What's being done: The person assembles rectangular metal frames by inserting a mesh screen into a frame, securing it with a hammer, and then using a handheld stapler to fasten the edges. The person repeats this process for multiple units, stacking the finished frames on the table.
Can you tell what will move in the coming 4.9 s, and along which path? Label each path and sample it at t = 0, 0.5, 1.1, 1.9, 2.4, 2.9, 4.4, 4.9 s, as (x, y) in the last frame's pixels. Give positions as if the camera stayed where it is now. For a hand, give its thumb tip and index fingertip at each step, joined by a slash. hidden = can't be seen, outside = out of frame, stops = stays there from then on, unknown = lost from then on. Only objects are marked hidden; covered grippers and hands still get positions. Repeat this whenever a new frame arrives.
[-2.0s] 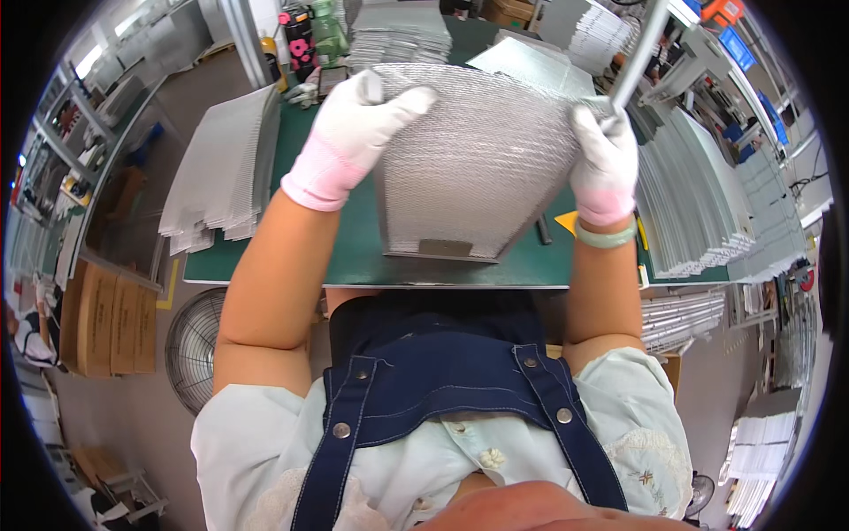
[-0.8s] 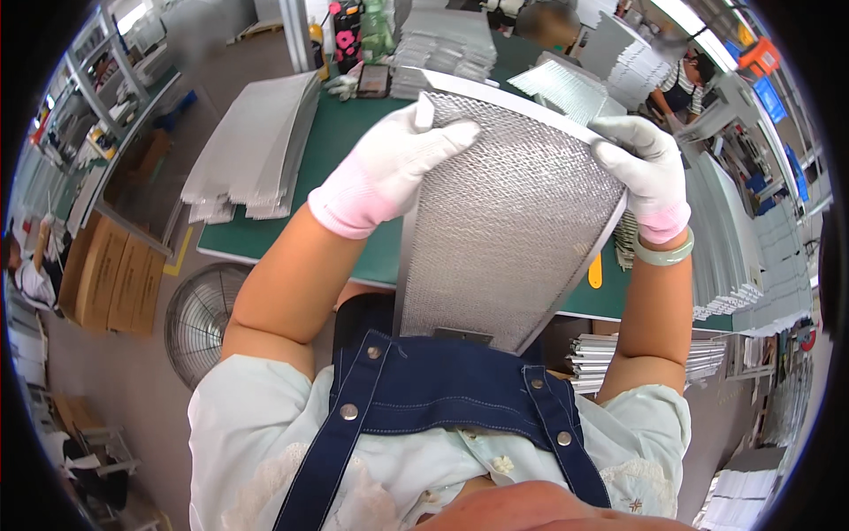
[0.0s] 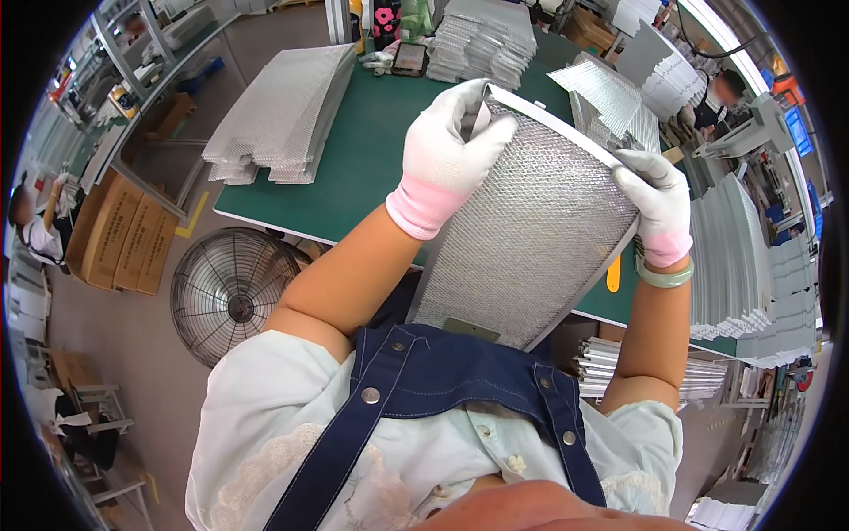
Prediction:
metal-framed mesh filter: (524, 226) (525, 232) (509, 238) (520, 161) (528, 165) (529, 168) (539, 153) (541, 170)
black-handled hammer: (596, 244) (596, 244) (596, 244) (596, 244) (602, 213) (728, 264) (613, 269) (613, 269)
orange and gray power fastening tool: (753, 127) (753, 127) (753, 127) (753, 127) (753, 127) hidden (723, 98) (697, 134)
left hand: (501, 119)/(486, 84) (500, 132)/(490, 93) (490, 154)/(464, 98) (579, 267)/(575, 221) (579, 262)/(583, 229) (584, 265)/(579, 229) (598, 258)/(607, 233) (612, 253)/(626, 226)
right hand: (616, 173)/(615, 155) (615, 180)/(613, 162) (544, 149)/(555, 137) (573, 268)/(568, 246) (589, 220)/(594, 219) (689, 269)/(695, 234) unknown

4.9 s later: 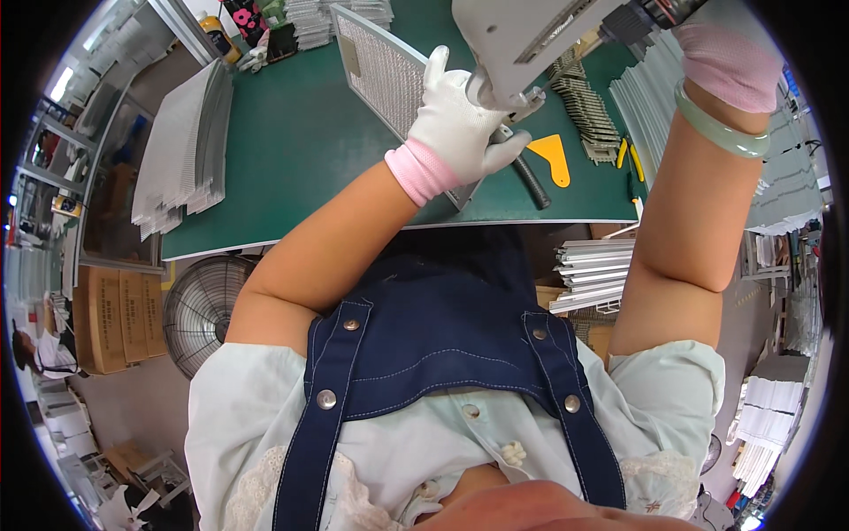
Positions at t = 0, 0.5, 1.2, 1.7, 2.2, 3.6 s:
metal-framed mesh filter: (395, 90) (395, 89) (393, 90) (397, 87) (389, 93) (383, 187)
orange and gray power fastening tool: outside (552, 35) (574, 36) (536, 30) (524, 27) (592, 29)
left hand: (522, 144)/(527, 108) (523, 141)/(529, 103) (523, 144)/(511, 107) (524, 135)/(528, 98) (517, 142)/(508, 104) (340, 122)/(328, 115)

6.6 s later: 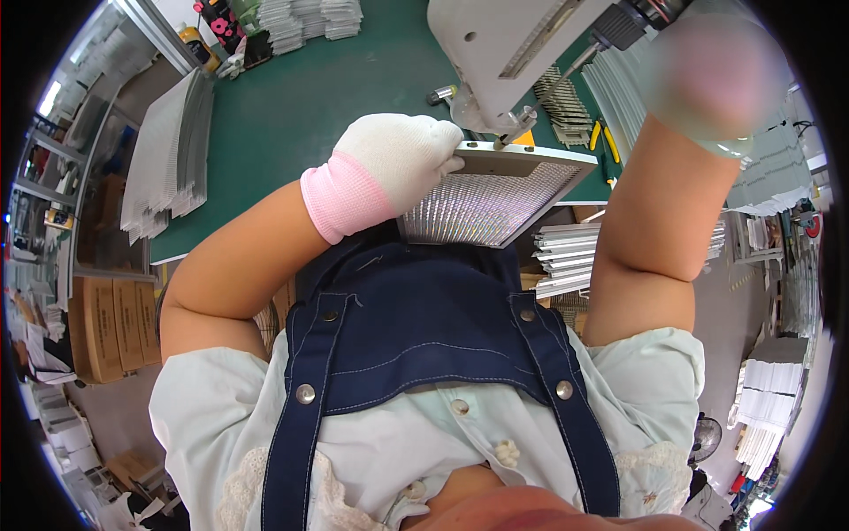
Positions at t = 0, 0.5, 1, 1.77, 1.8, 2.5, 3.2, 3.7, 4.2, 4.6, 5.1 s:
metal-framed mesh filter: (484, 196) (488, 197) (498, 202) (483, 203) (483, 203) (464, 197) (295, 122) (306, 121) (320, 152) (337, 157) (311, 128)
black-handled hammer: (443, 97) (443, 97) (443, 97) (443, 97) (443, 97) (443, 97) (461, 126) outside (449, 81) (412, 85) (455, 94)
orange and gray power fastening tool: hidden hidden (506, 51) (537, 45) (538, 45) outside outside outside stops
left hand: (449, 164)/(439, 146) (441, 165)/(448, 136) (473, 169)/(455, 152) (469, 154)/(449, 138) (470, 153)/(450, 137) (404, 177)/(398, 156) (233, 183)/(231, 177) (247, 186)/(242, 175) (341, 223)/(355, 196) (361, 232)/(380, 210) (307, 218)/(277, 160)

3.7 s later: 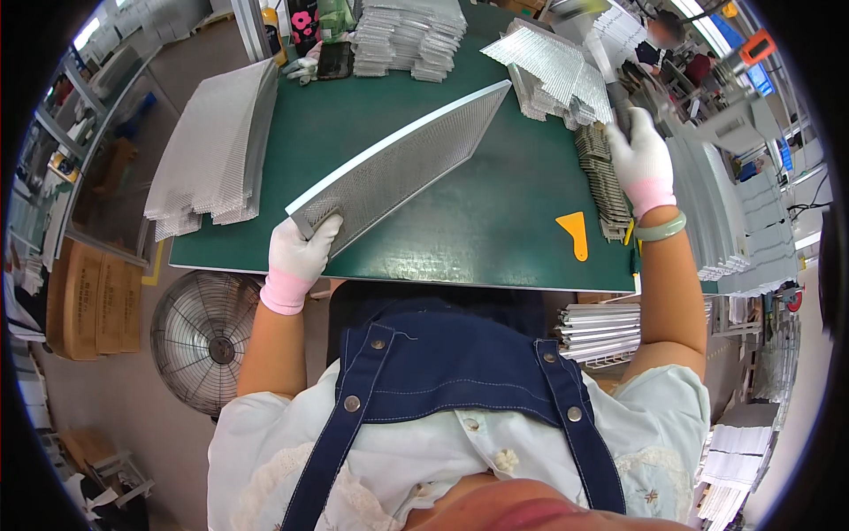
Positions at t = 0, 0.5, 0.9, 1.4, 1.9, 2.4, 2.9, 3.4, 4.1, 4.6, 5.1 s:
metal-framed mesh filter: (405, 166) (408, 200) (412, 206) (420, 180) (440, 162) (444, 173) (440, 213) (516, 208) (729, 199) (719, 184) (719, 184)
black-handled hammer: (613, 86) (546, 171) (503, 158) (534, 176) (519, 73) (549, 108) (525, 180) stops
left hand: (338, 219)/(330, 203) (424, 281)/(448, 260) (428, 288)/(454, 273) (404, 274)/(402, 212) (414, 269)/(433, 242) (446, 275)/(471, 240) (363, 264)/(342, 278) (485, 313)/(477, 309) (427, 266)/(428, 236) (435, 264)/(431, 237) (436, 267)/(431, 241)
right hand: (607, 123)/(621, 117) (556, 208)/(567, 204) (524, 186)/(529, 182) (532, 205)/(539, 204) (535, 110)/(537, 75) (555, 137)/(561, 105) (510, 289)/(509, 297) (577, 256)/(573, 245) (747, 248)/(754, 249) (787, 396)/(791, 403) unknown

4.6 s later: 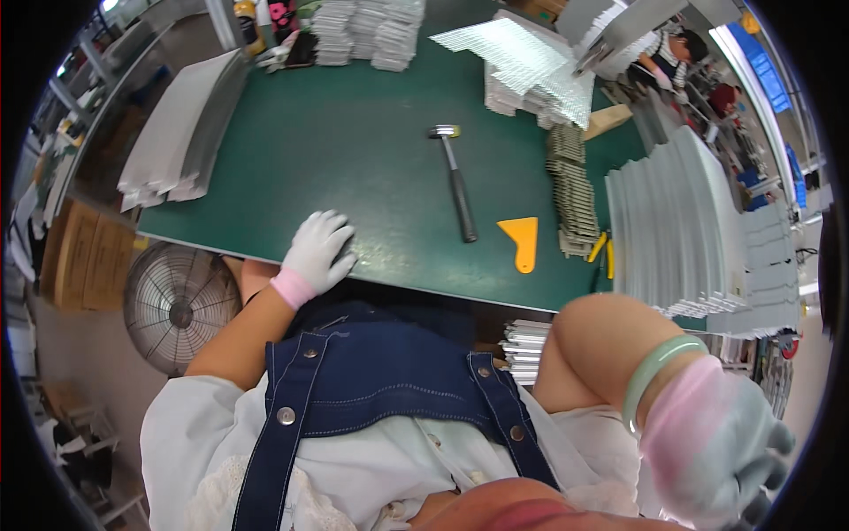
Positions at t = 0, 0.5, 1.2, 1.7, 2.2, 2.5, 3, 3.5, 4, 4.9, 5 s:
fine notched mesh sheet: (172, 126) (172, 126) (172, 117) (352, 173) (385, 180) stops
left hand: (353, 256)/(352, 228) (354, 259)/(352, 232) (172, 154)/(172, 144) (346, 248)/(355, 206) (355, 160)/(345, 154) outside outside outside outside outside outside

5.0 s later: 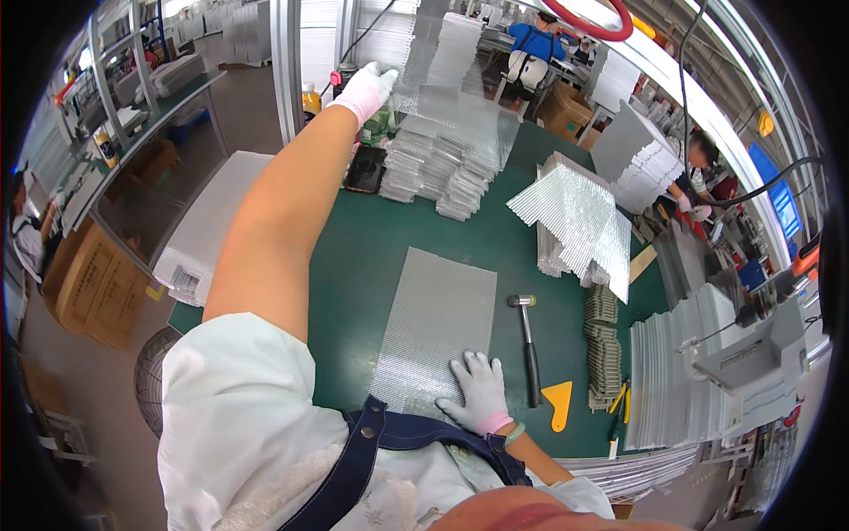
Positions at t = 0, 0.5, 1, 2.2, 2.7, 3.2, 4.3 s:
coarse notched mesh sheet: (448, 69) (433, 77) (442, 80) (434, 133) (443, 353) (436, 350) (437, 341)
left hand: (395, 71)/(388, 72) (383, 99)/(378, 99) (380, 70)/(375, 66) (340, 132)/(353, 100) (410, 365)/(382, 324) (405, 363)/(379, 334) (419, 353)/(410, 323)
right hand: (440, 402)/(456, 362) (461, 307)/(477, 271) (445, 178)/(467, 141) (524, 170)/(504, 155) (476, 383)/(502, 374) (466, 384)/(488, 387) (461, 392)/(477, 360)

